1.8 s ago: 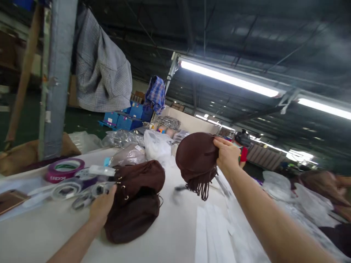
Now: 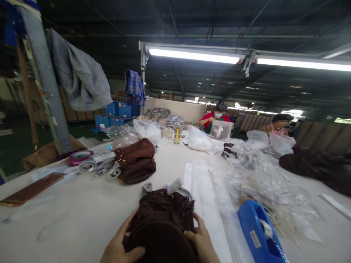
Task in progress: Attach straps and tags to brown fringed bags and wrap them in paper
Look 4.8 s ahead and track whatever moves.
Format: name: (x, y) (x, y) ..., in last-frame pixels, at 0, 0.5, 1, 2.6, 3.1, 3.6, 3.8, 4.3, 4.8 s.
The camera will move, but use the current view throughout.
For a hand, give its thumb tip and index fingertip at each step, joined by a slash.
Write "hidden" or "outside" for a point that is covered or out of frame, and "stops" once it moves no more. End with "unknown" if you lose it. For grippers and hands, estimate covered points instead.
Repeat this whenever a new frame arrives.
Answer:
brown fringed bag: (160, 228) (165, 217) (165, 227) (160, 251) (161, 248) (164, 247) (156, 247) (158, 241) (158, 239)
left hand: (139, 241)/(133, 212) (161, 228)/(163, 244) (147, 230)/(152, 231) outside/(134, 240) (135, 248)/(136, 238) outside/(137, 252) (133, 256)/(128, 252) (138, 236)/(123, 238) (130, 252)/(133, 238)
right hand: (184, 226)/(191, 211) (170, 240)/(163, 252) (191, 231)/(185, 225) outside/(189, 261) (197, 249)/(189, 247) (197, 252)/(190, 250) (196, 259)/(190, 255) (188, 245)/(196, 244) (186, 249)/(195, 252)

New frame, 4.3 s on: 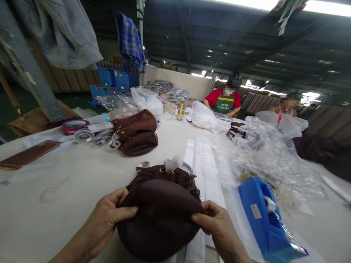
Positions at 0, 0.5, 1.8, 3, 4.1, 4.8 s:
brown fringed bag: (160, 212) (160, 208) (155, 206) (157, 198) (157, 199) (156, 201)
left hand: (138, 208)/(123, 208) (132, 219)/(135, 206) (123, 216)/(119, 216) unknown
right hand: (192, 216)/(199, 215) (188, 216)/(196, 219) (181, 216)/(188, 218) (188, 203)/(194, 205) (191, 203)/(193, 207) (190, 214)/(185, 210)

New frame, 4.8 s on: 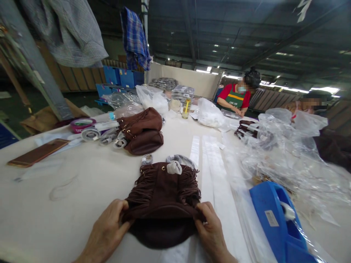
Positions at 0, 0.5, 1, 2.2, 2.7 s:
brown fringed bag: (163, 203) (162, 199) (162, 196) (162, 196) (159, 196)
left hand: (129, 217)/(126, 212) (160, 222)/(177, 218) unknown
right hand: (199, 217)/(193, 213) (201, 225)/(193, 217) (171, 234)/(163, 218) (173, 204)/(174, 191) (172, 183)/(164, 175)

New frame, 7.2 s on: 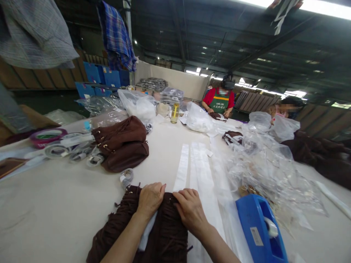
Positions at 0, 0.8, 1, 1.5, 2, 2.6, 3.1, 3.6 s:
brown fringed bag: (148, 230) (146, 231) (147, 229) (141, 246) (139, 242) (143, 245) (144, 238) (158, 204)
left hand: (163, 185)/(160, 192) (163, 185)/(161, 193) (163, 185)/(161, 193) (163, 185)/(161, 189) (158, 234)/(163, 211) outside outside/(145, 260) (130, 225)/(142, 209)
right hand: (175, 201)/(171, 196) (181, 207)/(175, 206) (196, 214)/(190, 213) (161, 217)/(164, 198) (163, 217)/(165, 197) outside outside outside/(151, 230)

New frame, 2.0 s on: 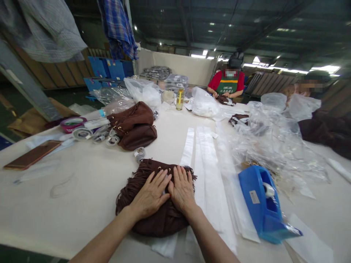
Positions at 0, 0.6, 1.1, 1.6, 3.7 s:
brown fringed bag: (155, 196) (158, 196) (159, 189) (168, 166) hidden
left hand: (170, 191)/(173, 176) (152, 231)/(165, 214) (144, 210)/(161, 203) (148, 180)/(156, 167) unknown
right hand: (173, 181)/(174, 168) (171, 232)/(164, 218) (176, 229)/(168, 218) (160, 214)/(164, 189) (185, 138)/(185, 137)

